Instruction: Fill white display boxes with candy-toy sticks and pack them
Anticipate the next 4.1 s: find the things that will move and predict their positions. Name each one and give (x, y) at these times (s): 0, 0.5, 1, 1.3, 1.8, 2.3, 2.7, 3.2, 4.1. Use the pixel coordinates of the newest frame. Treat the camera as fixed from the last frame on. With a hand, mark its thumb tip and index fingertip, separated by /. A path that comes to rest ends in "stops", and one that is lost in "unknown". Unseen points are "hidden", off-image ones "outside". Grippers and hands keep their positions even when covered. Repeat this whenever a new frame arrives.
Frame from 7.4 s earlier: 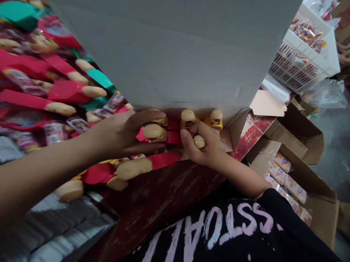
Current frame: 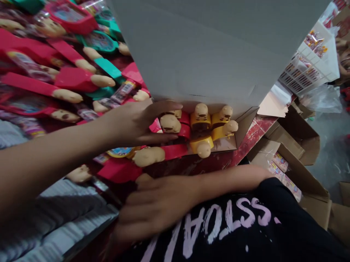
yellow candy-toy stick: (121, 152) (130, 157) (139, 162) (148, 168) (164, 169) (162, 173) (220, 155) (230, 160) (221, 167)
red candy-toy stick: (119, 171) (138, 177) (153, 182) (162, 185) (179, 184) (178, 190) stops

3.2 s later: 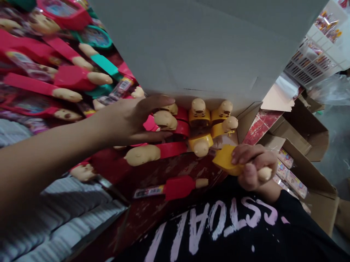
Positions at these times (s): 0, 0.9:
yellow candy-toy stick: (230, 160) (217, 171)
right hand: (247, 164)/(251, 169) (223, 185)/(225, 192)

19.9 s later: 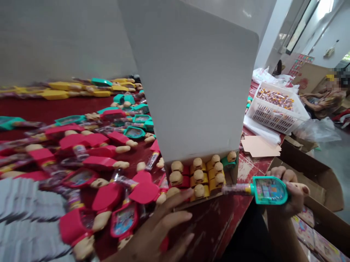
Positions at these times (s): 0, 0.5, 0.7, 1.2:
green candy-toy stick: (269, 191) (241, 180) (243, 179) (241, 183)
left hand: (178, 225)/(186, 216) (182, 192)/(185, 181) stops
right hand: (285, 183)/(282, 189) (246, 173)/(248, 169) (246, 172)/(250, 167) (253, 182)/(252, 189)

